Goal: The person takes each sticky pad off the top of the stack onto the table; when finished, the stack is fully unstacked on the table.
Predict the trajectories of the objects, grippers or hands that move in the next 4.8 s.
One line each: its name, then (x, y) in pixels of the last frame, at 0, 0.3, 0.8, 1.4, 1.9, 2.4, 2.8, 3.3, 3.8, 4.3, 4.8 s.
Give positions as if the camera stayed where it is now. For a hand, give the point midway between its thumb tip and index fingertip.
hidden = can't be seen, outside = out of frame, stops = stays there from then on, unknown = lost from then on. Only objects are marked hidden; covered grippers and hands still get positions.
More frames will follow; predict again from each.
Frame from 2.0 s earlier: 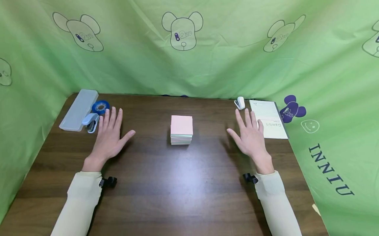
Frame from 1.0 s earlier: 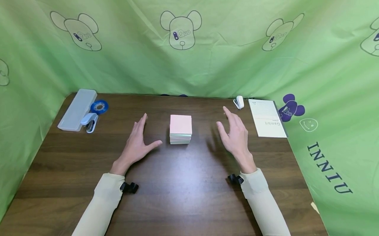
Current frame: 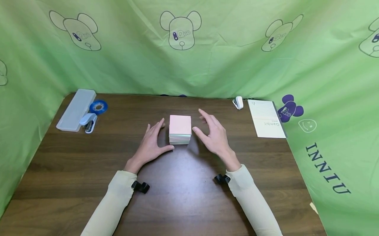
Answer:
pink sticky pad: (180, 125) (180, 125) (180, 125) (180, 125) (180, 125) (183, 126) (184, 126) (188, 126) (193, 122) (201, 117) (203, 117)
right hand: (199, 119) (193, 120) (188, 123) (189, 126) (187, 126) (189, 128) (191, 128) (193, 129) (199, 125) (207, 120) (210, 120)

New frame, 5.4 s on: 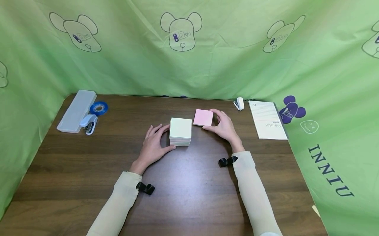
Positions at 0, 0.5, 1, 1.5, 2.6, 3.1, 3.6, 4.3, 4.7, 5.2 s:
pink sticky pad: (203, 118) (204, 116) (204, 116) (202, 111) stops
right hand: (209, 119) (211, 116) (211, 118) (208, 113) (208, 111) (208, 109) (210, 109) (199, 109) (195, 114) (188, 122)

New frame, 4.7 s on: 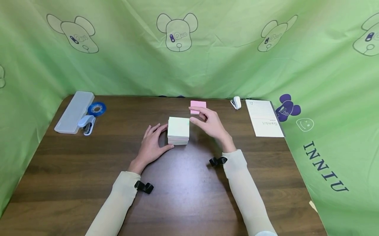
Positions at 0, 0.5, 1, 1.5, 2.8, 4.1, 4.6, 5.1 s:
light green sticky pad: (179, 127) (179, 127) (179, 127) (179, 127) (191, 119) (217, 117) (217, 118) (217, 115)
right hand: (192, 113) (185, 122) (183, 129) (184, 128) (196, 121) (223, 119) stops

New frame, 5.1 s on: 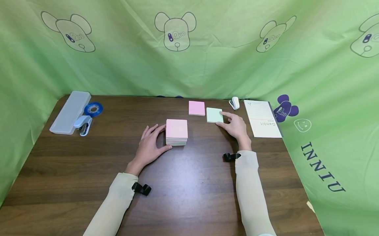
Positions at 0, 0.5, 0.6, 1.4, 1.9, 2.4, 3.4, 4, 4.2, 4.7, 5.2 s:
right hand: (222, 117) (220, 113) (220, 113) (220, 111) (221, 111) (221, 112) (222, 110) (218, 108) (216, 108) (207, 109) (194, 119)

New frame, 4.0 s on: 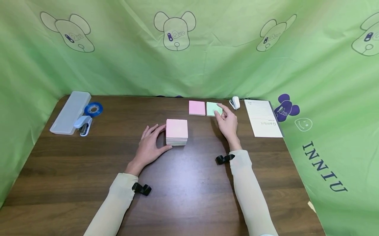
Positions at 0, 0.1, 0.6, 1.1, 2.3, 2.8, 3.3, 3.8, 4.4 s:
pink sticky pad: (177, 128) (177, 128) (177, 128) (177, 128) (178, 128) (182, 129) (183, 128) (191, 124) (212, 116)
right hand: (219, 107) (216, 108) (207, 109) (194, 119) (183, 130) (186, 130) (186, 131) (195, 126) (216, 118)

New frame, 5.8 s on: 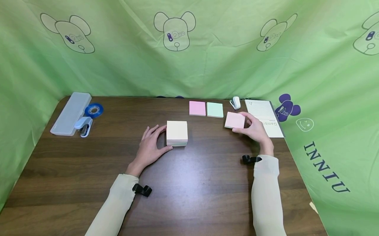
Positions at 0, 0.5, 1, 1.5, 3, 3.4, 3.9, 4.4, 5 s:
right hand: (239, 122) (239, 124) (241, 123) (241, 120) (232, 114) (222, 114) (213, 115) (205, 115) (194, 120)

